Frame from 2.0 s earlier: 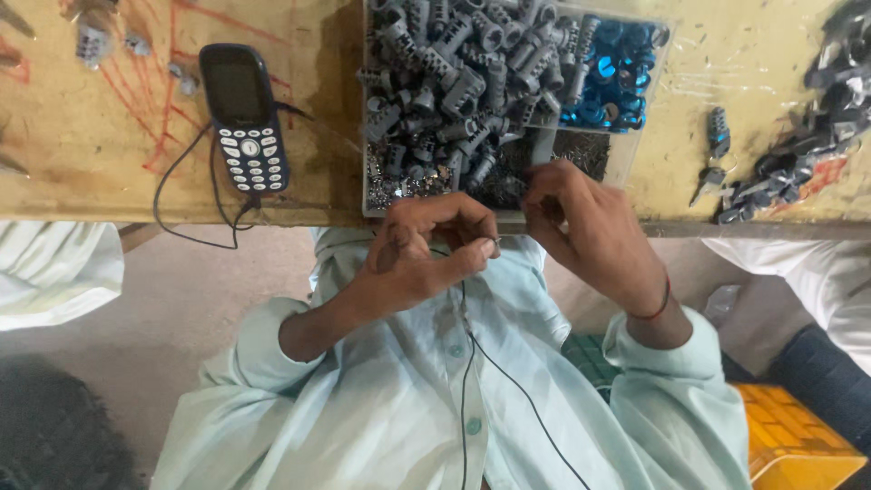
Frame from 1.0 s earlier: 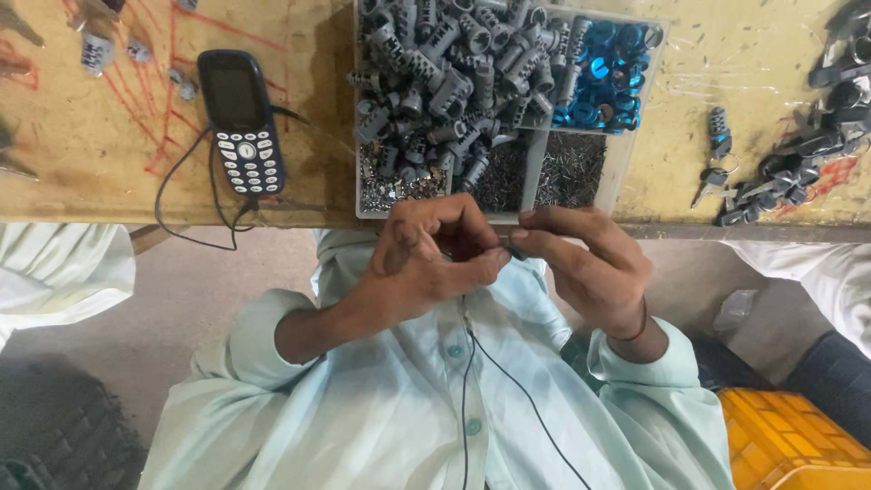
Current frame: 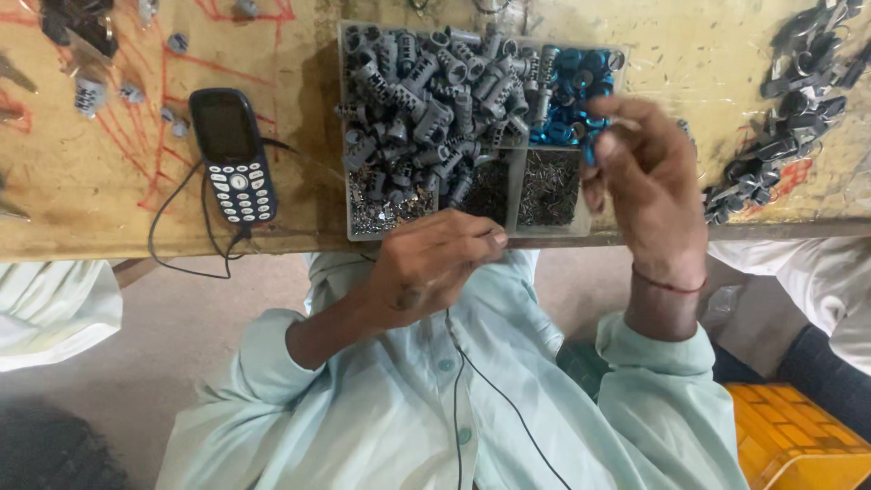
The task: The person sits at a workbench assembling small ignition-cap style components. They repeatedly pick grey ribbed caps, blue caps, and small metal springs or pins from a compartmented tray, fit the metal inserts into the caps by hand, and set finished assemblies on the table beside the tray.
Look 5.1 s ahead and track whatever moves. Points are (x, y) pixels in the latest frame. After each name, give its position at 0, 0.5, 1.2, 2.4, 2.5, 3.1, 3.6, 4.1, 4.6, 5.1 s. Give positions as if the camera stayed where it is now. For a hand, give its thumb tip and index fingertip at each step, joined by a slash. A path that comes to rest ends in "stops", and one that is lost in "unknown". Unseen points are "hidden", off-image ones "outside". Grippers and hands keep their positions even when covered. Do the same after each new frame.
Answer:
key set with blue-capped lock cylinder: (683, 163) (683, 163) (683, 163) (683, 163) (623, 148) (565, 227) (509, 220) hidden hidden hidden
grey ribbed lock cylinder: (495, 240) (509, 248) (490, 254) hidden hidden (519, 252) (491, 251) hidden hidden hidden
blue metal cap: (591, 154) (528, 243) (497, 250) (519, 258) (521, 259) (531, 249) (513, 252) hidden hidden hidden
left hand: (488, 253)/(500, 241) (492, 270)/(496, 263) (484, 262)/(490, 250) (497, 264)/(522, 245) (511, 265)/(525, 244) (518, 263)/(526, 231) (508, 270)/(511, 236) (402, 236)/(398, 221) (398, 242)/(392, 229) (465, 241)/(462, 216)
right hand: (591, 150)/(582, 139) (538, 251)/(543, 230) (507, 248)/(523, 233) (607, 171)/(638, 131) (610, 168)/(637, 131) (561, 251)/(615, 240) (502, 287)/(547, 247) (523, 212)/(538, 203) (498, 214)/(505, 204) (515, 210)/(515, 208)

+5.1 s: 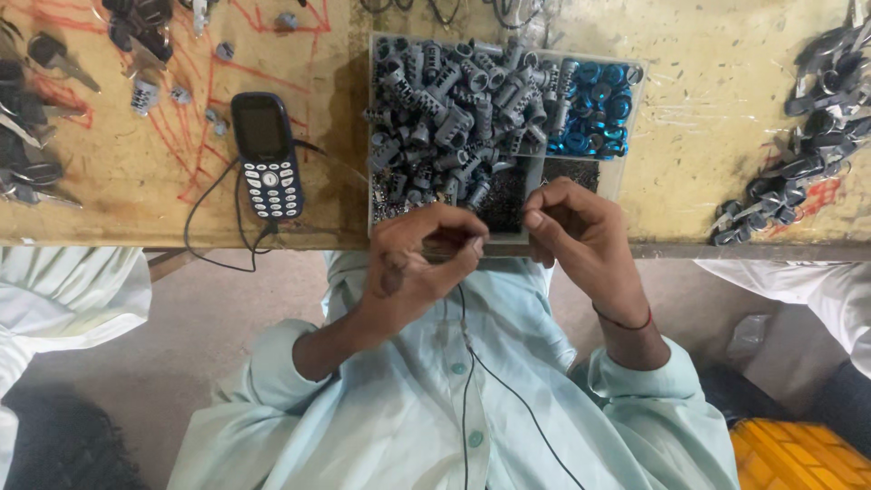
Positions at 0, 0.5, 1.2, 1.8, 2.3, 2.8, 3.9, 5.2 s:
small metal insert: (483, 238) (522, 233) (521, 243) (518, 241) (512, 244) (497, 253) (517, 278) (525, 262)
left hand: (480, 244)/(478, 219) (505, 244)/(513, 222) (508, 245)/(508, 230) (502, 248)/(505, 238) (498, 254)/(505, 235) (485, 250)/(490, 237) (505, 282)/(514, 265) (517, 265)/(521, 259)
right hand: (531, 217)/(531, 215) (531, 234)/(519, 236) (528, 244)/(532, 237) (536, 244)/(529, 238) (524, 244)/(516, 243) (539, 238)/(521, 240) (525, 280)/(523, 227) (532, 273)/(544, 264)

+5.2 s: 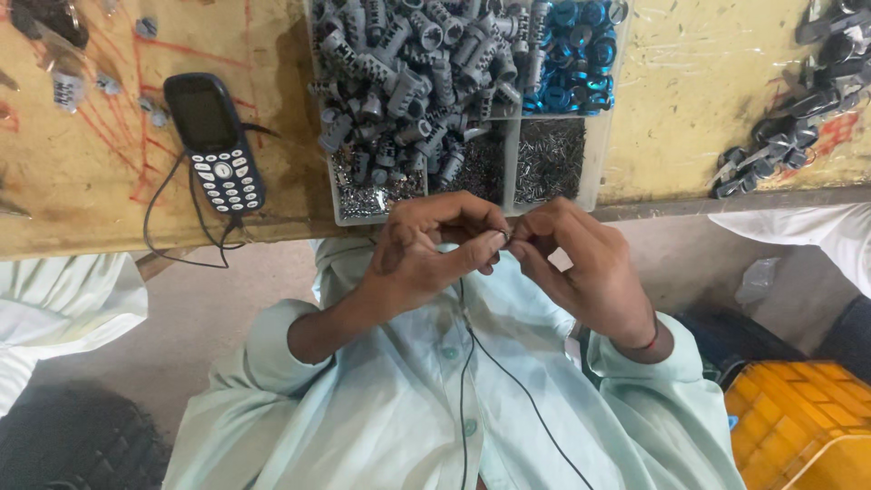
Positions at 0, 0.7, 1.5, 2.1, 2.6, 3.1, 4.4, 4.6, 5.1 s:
small metal insert: (508, 237) (520, 244) (514, 237) (498, 243) (494, 274) (492, 248) hidden hidden hidden
left hand: (499, 241)/(504, 233) (508, 251)/(514, 239) (498, 242)/(507, 226) (485, 250)/(491, 237) (484, 278)/(490, 272) (483, 256)/(482, 252) (499, 262)/(502, 248) (497, 266)/(500, 250) (495, 253)/(507, 240)
right hand: (518, 248)/(529, 236) (526, 257)/(534, 244) (520, 242)/(532, 231) (502, 235)/(524, 221) (489, 186)/(467, 162) (524, 229)/(502, 219) (568, 67)/(579, 47) (577, 67)/(589, 60) (574, 191)/(567, 172)

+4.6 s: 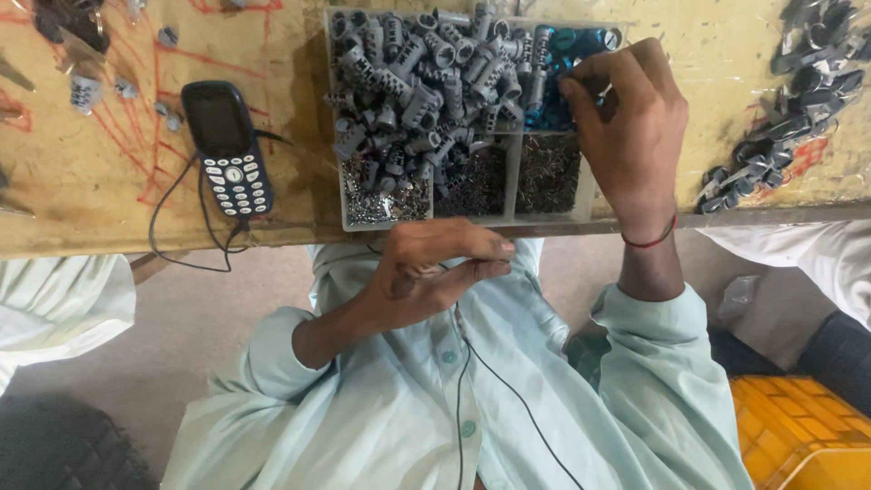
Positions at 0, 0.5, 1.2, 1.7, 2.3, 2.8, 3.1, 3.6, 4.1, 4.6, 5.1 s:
grey ribbed lock cylinder: hidden (503, 241) (500, 252) (490, 255) (474, 257) (487, 268) (495, 249) (486, 249) (558, 201) (641, 145) (641, 145)
blue metal cap: hidden (561, 210) (515, 255) (500, 255) (492, 259) (504, 269) (510, 250) (499, 247) (571, 203) (651, 155) (651, 155)
pair of black-headed keys on ring: hidden hidden hidden hidden hidden (743, 72) (705, 184) (554, 244) (659, 183) stops
left hand: (498, 273)/(501, 257) (495, 261)/(508, 248) (481, 279)/(493, 265) (493, 273)/(505, 238) (500, 270)/(505, 239) (508, 281)/(519, 253) (510, 263)/(521, 236) (492, 256)/(502, 228) (483, 259)/(478, 226) (383, 243)/(395, 222) (408, 221)/(405, 208)
right hand: (574, 88)/(585, 82) (570, 203)/(564, 185) (526, 253)/(516, 244) (514, 248)/(522, 220) (727, 123)/(750, 93) (752, 93)/(749, 86) (723, 160)/(720, 161) (548, 241)/(550, 210) (646, 190)/(668, 147) (492, 198)/(490, 185) (486, 190)/(494, 176)

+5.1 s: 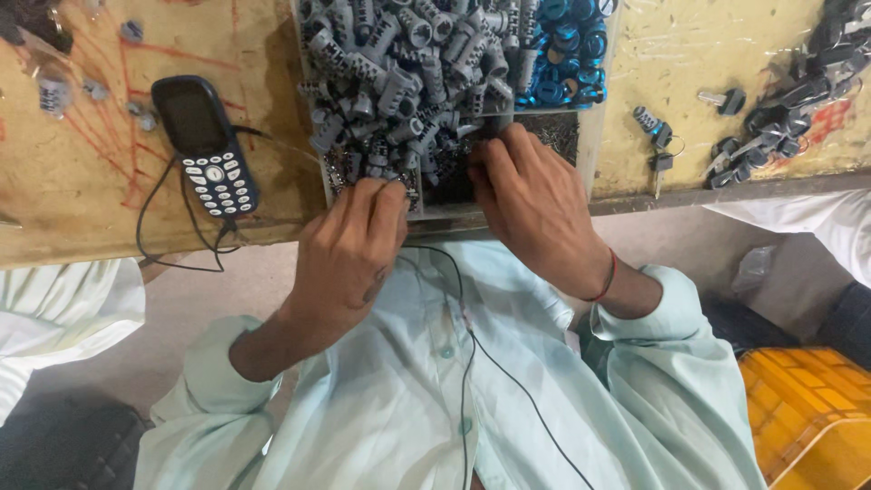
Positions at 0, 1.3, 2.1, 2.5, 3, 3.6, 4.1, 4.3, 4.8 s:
small metal insert: hidden hidden hidden (395, 209) (398, 215) (438, 218) (473, 217) (501, 217) (491, 227)
left hand: (399, 212)/(394, 199) (395, 218)/(407, 200) (385, 221)/(397, 192) (390, 215)/(387, 199) (394, 219)/(388, 208) (433, 224)/(438, 205) (471, 224)/(472, 202) (475, 231)/(490, 211) (479, 236)/(485, 208)
right hand: (479, 175)/(487, 160) (505, 173)/(508, 173) (502, 174)/(501, 174) (501, 175)/(501, 177) (501, 175)/(502, 175) (513, 182)/(505, 192) (526, 198)/(506, 192) (513, 219)/(504, 220) (499, 229)/(501, 220)

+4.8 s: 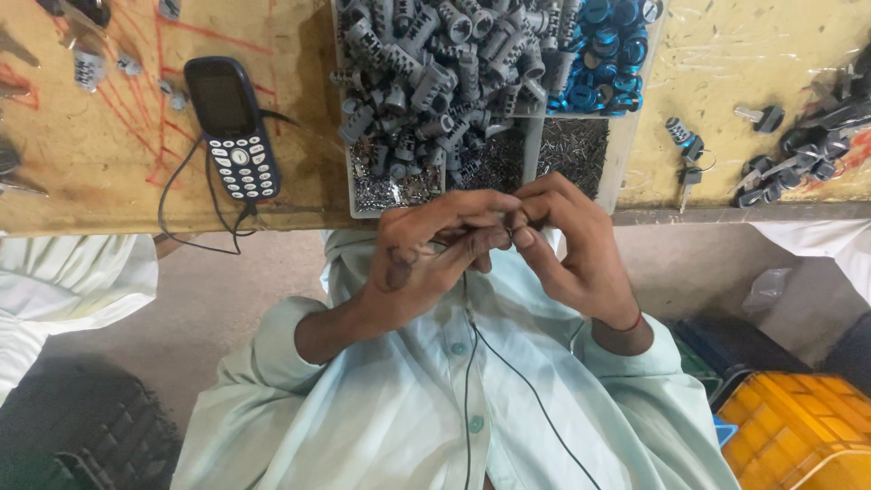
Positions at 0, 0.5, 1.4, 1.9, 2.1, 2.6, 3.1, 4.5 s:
small metal insert: (512, 230) (497, 235) (515, 240) (516, 241) (515, 243) (498, 244) (511, 287) hidden
left hand: (499, 239)/(508, 211) (492, 241)/(494, 227) (497, 241)/(507, 232) (499, 244)/(508, 233) (498, 249)/(506, 234) (490, 253)/(499, 237) (499, 290)/(501, 285) (503, 253)/(500, 213)
right hand: (519, 233)/(522, 224) (544, 198)/(550, 189) (521, 253)/(531, 242) (526, 253)/(535, 242) (522, 253)/(530, 243) (507, 253)/(511, 246) (486, 190)/(476, 162) (496, 246)/(509, 214)

